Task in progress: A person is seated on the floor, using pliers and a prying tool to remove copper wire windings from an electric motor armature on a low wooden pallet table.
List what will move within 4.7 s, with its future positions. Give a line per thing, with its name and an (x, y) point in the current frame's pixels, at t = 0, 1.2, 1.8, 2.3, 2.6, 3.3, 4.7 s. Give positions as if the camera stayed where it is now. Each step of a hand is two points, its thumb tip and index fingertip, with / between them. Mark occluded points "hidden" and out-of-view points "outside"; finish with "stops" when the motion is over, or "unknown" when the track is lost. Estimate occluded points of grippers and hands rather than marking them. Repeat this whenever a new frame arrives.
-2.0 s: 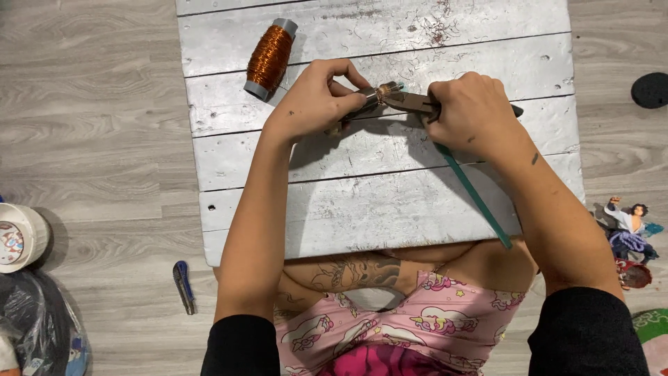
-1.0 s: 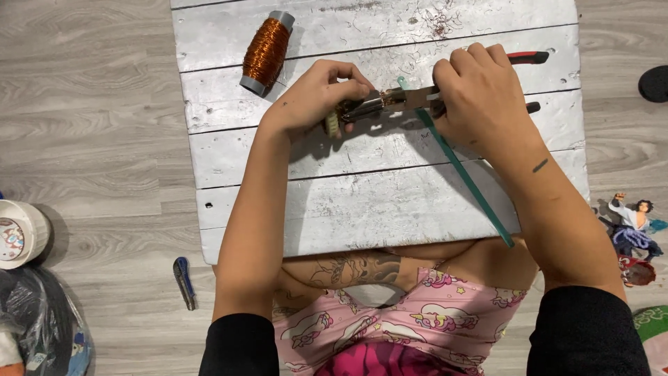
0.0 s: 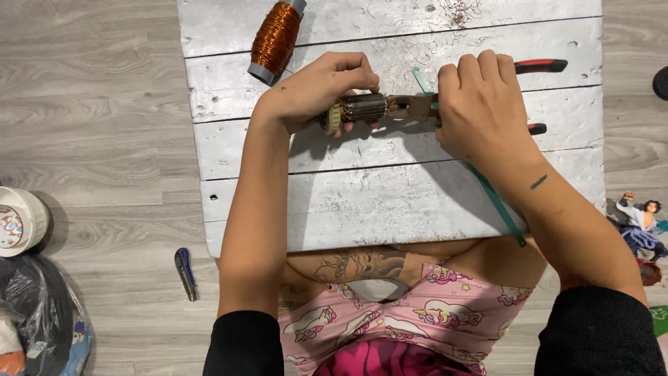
electric motor armature: (363, 108) (371, 108) (377, 65) (379, 21) (345, 45) (339, 39) (363, 30)
red and black handled pliers: (440, 104) (445, 111) (451, 78) (455, 58) (431, 68) (420, 65) (433, 67)
left hand: (381, 79)/(366, 92) (394, 74)/(369, 93) (334, 2)/(384, 42) outside outside outside outside
right hand: (465, 110)/(462, 99) (469, 114)/(469, 114) (458, 81)/(469, 74) (456, 76)/(464, 85) (433, 89)/(444, 60) (431, 76)/(433, 34) (465, 72)/(445, 18)

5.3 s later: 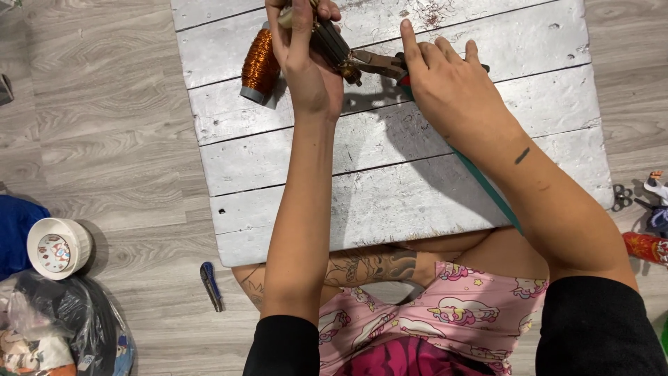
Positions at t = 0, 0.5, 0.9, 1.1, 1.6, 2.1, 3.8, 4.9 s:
electric motor armature: (327, 42) (325, 38) (335, 36) (339, 38) (376, 44) (357, 45) (340, 69) (387, 111)
red and black handled pliers: (403, 70) (403, 67) (404, 62) (404, 62) (413, 77) (401, 87) (399, 84) (450, 130)
left hand: (301, 2)/outside (284, 3)/outside (321, 7)/outside (343, 10)/outside (413, 47)/(390, 24) (390, 45)/(371, 31) (371, 45)/(349, 42) (423, 91)/(408, 35)
right hand: (436, 80)/(407, 25) (430, 78)/(394, 32) (435, 72)/(416, 14) (435, 74)/(420, 13) (427, 82)/(427, 47) (419, 87)/(422, 76) (416, 98)/(415, 74) (463, 148)/(442, 137)

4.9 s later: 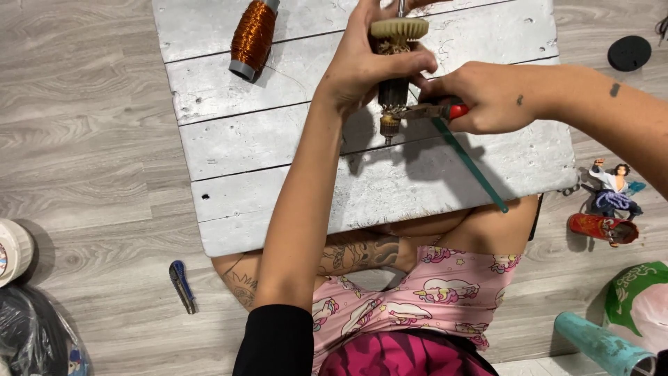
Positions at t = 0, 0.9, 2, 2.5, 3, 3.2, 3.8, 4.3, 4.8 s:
electric motor armature: (394, 81) (429, 103) (442, 128) (419, 137) (355, 64) (367, 51) (367, 46) (367, 30) (377, 30)
red and black handled pliers: (444, 109) (469, 175) (470, 204) (455, 218) (498, 164) (490, 87) outside outside (436, 17)
left hand: (432, 61)/(418, 4) (466, 115)/(461, 80) (440, 136)/(445, 116) (427, 154)/(425, 154) (393, 72)/(380, 91) (386, 45)/(384, 56) (360, 41)/(377, 41) (353, 10)/(376, 20) (392, 36)/(387, 29)
right hand: (456, 125)/(434, 116) (482, 222)/(443, 201) (490, 240)/(467, 214) (476, 253)/(457, 234) (488, 187)/(484, 147) (489, 117)/(490, 70) outside (440, 15)/outside (440, 35)/outside

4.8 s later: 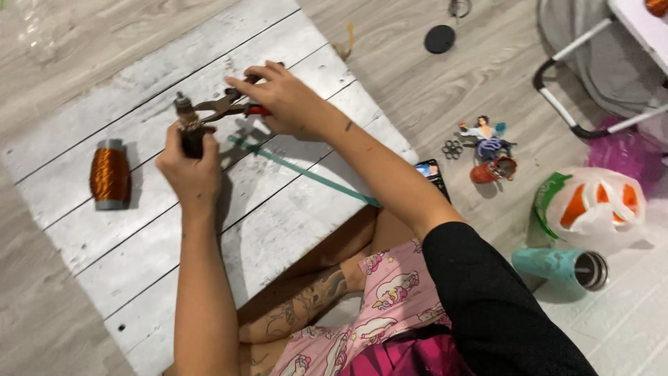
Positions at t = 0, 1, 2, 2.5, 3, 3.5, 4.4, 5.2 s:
electric motor armature: (191, 136) (206, 142) (211, 149) (206, 141) (214, 151) (228, 158) (196, 142) (191, 145)
red and black handled pliers: (238, 104) (247, 114) (254, 118) (249, 117) (260, 121) (257, 130) (250, 122) (248, 122)
left hand: (204, 135)/(200, 131) (218, 128)/(201, 128) (226, 142)/(215, 143) (207, 132)/(202, 126) (228, 152)/(212, 163) (251, 168)/(245, 172) (210, 140)/(190, 128) (213, 143)/(197, 133)
right hand: (252, 112)/(226, 76) (264, 121)/(240, 100) (275, 125)/(246, 110) (271, 127)/(244, 107) (281, 124)/(255, 113) (274, 138)/(242, 121) (265, 139)/(252, 121) (259, 130)/(248, 125)

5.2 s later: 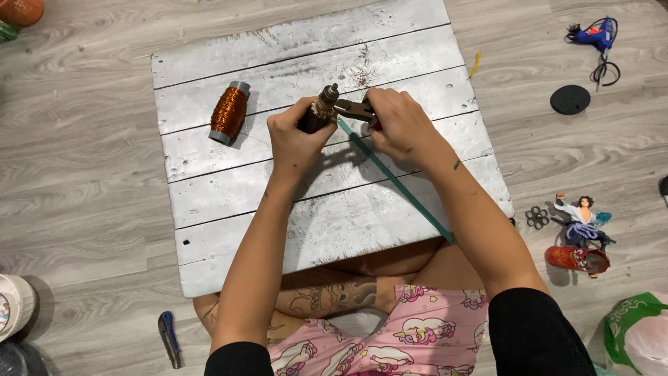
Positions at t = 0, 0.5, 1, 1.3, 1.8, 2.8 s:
electric motor armature: (316, 115) (307, 104) (300, 96) (306, 93) (322, 102) (368, 152)
red and black handled pliers: (371, 113) (384, 94) (380, 89) (380, 85) (377, 88) (396, 213)
left hand: (334, 120)/(327, 106) (315, 103)/(323, 96) (315, 95)/(311, 90) (321, 97)/(301, 76) (327, 102)/(335, 103) (378, 155)/(383, 135)
right hand: (377, 124)/(370, 115) (368, 109)/(363, 106) (367, 89)/(365, 65) (381, 94)/(374, 58) (393, 106)/(373, 59) (404, 238)/(362, 210)

